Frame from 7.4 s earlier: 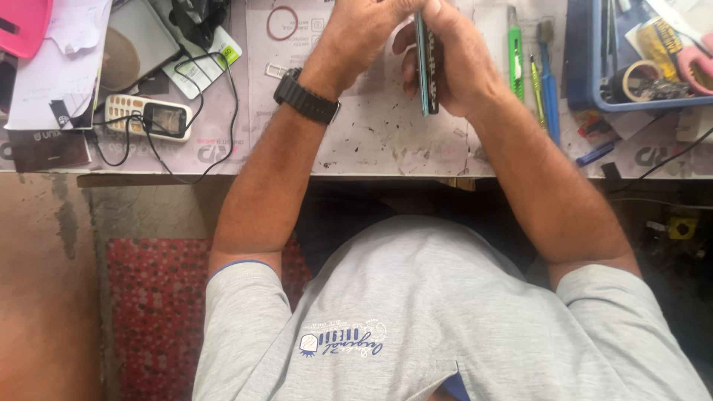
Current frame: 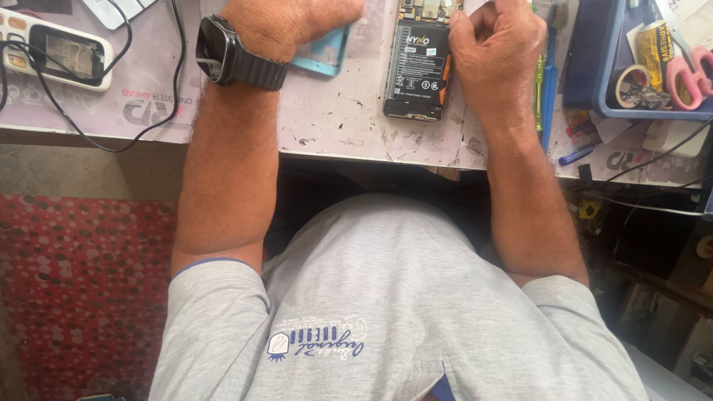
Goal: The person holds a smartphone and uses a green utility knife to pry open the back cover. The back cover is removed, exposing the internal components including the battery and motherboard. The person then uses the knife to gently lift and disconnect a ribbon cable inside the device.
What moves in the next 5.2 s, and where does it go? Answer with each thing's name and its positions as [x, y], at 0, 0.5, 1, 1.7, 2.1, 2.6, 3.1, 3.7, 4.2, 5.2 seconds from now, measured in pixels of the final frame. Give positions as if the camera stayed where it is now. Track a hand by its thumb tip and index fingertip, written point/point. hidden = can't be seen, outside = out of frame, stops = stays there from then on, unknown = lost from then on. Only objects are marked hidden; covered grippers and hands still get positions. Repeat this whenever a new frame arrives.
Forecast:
smartphone body with black battery: [420, 47] [420, 47] [420, 47] [415, 42] [417, 38] [422, 50] [417, 57] [405, 65] [409, 66] [411, 67]
right hand: [460, 16]/[470, 18] [457, 19]/[464, 26] [440, 60]/[454, 36] [408, 87]/[462, 17] [428, 63]/[452, 13] [440, 90]/[448, 66] [430, 95]/[443, 72] [498, 57]/[528, 20] [508, 47]/[527, 28] [440, 77]/[446, 71]

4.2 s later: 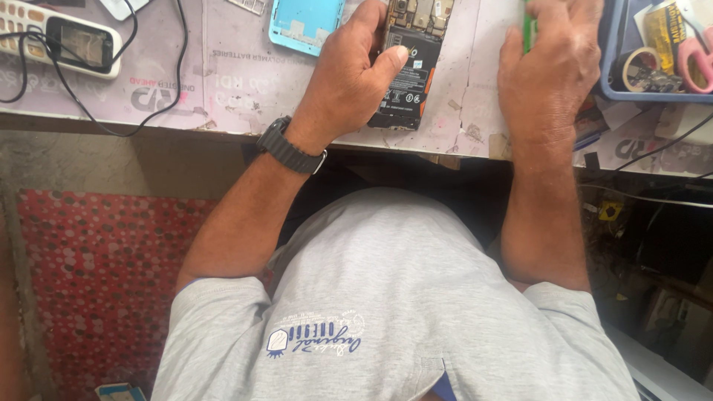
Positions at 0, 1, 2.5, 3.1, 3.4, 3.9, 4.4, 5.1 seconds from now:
smartphone body with black battery: [410, 56] [412, 56] [431, 48] [425, 52] stops
green utility knife: [528, 31] [528, 31] [614, 39] [579, 14] [577, 11] [569, 13] [560, 11] [579, 7]
left hand: [402, 49]/[402, 23] [404, 50]/[408, 32] [419, 23]/[420, 42] [431, 41]/[450, 5] [426, 48]/[441, 3] [425, 42]/outside stops
right hand: [514, 37]/[534, 16] [444, 68]/[450, 62] [582, 45]/[584, 21] [548, 62]/[558, 39] [540, 68]/[550, 47] [522, 71]/[535, 50] [518, 71]/[532, 48] [559, 51]/[559, 35]

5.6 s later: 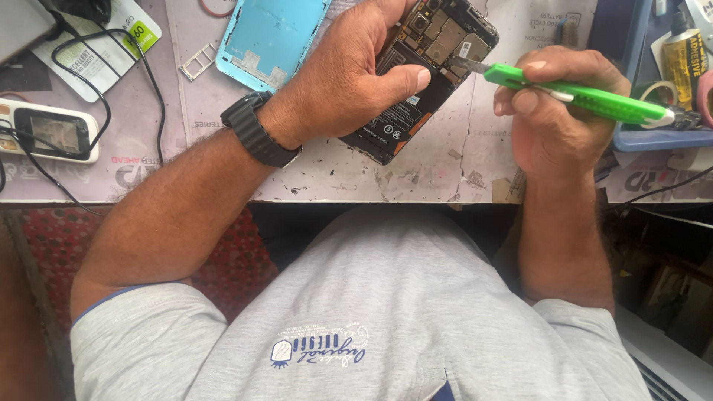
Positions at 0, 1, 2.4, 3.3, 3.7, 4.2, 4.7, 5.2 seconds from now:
smartphone body with black battery: [420, 75] [419, 72] [437, 86] [442, 90] [443, 86] stops
green utility knife: [570, 94] [580, 92] [557, 83] [567, 86] [565, 85] [563, 79] stops
left hand: [423, 76]/[438, 20] [423, 70]/[433, 32] [431, 90]/[446, 39] [439, 100]/[448, 64] [434, 92]/[450, 55] [435, 91]/[450, 53] stops
right hand: [525, 98]/[538, 75] [536, 86]/[540, 70] [518, 88]/[520, 60] [527, 88]/[538, 62] [525, 87]/[533, 63] [524, 85]/[529, 56] [529, 79]/[528, 59] [528, 81]/[534, 54]

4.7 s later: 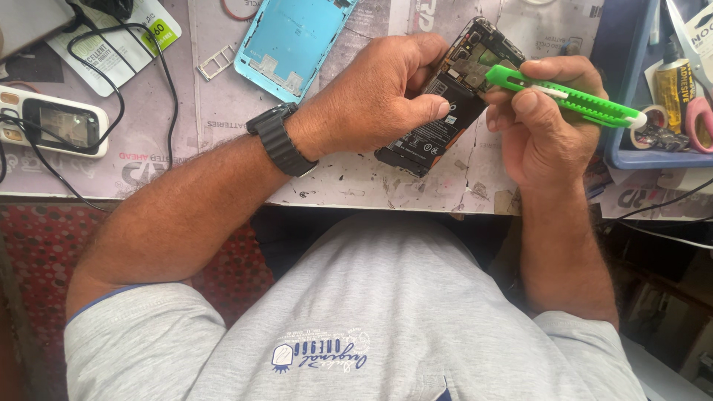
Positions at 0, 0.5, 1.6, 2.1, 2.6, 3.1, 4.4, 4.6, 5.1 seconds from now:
smartphone body with black battery: [451, 97] [450, 98] [455, 74] [451, 80] [448, 88] [440, 91] [436, 93] [438, 95] [427, 81]
green utility knife: [559, 95] [561, 98] [606, 125] [559, 229] [522, 224] [544, 219] [556, 214] [554, 215] [556, 161]
left hand: [442, 106]/[457, 68] [445, 106]/[458, 68] [443, 81]/[464, 39] [426, 70]/[430, 76] [401, 78]/[401, 77] [389, 80]/[392, 78] [386, 75]/[394, 76] [389, 75]/[398, 75] [416, 60]/[421, 67]
right hand: [530, 97]/[529, 78] [529, 99]/[535, 73] [575, 96]/[594, 72] [530, 191]/[538, 177] [525, 191]/[521, 163] [534, 189]/[524, 164] [536, 186]/[530, 166] [538, 186]/[533, 166] [540, 119]/[532, 108]

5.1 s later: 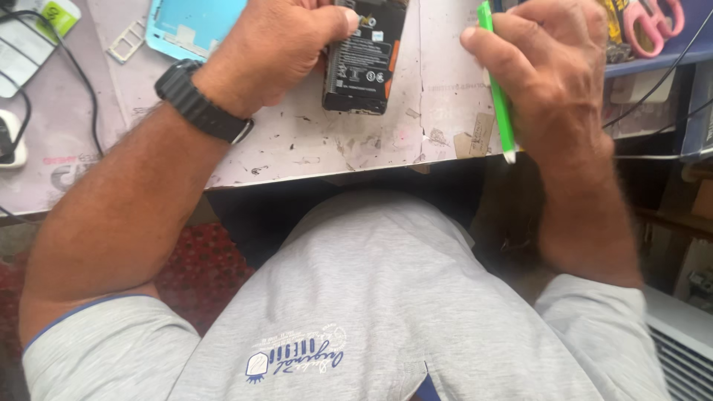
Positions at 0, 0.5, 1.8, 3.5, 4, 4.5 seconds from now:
green utility knife: [497, 80] [450, 34] stops
thin yellow-green screwdriver: [493, 58] [493, 58] [486, 88] [500, 70] stops
left hand: [353, 20]/[360, 27] [350, 18]/outside [359, 25]/[361, 34] [356, 8]/outside [355, 24]/outside [360, 27]/[346, 4]
right hand: [488, 60]/[477, 48] [525, 15]/outside [489, 131]/[479, 104] unknown

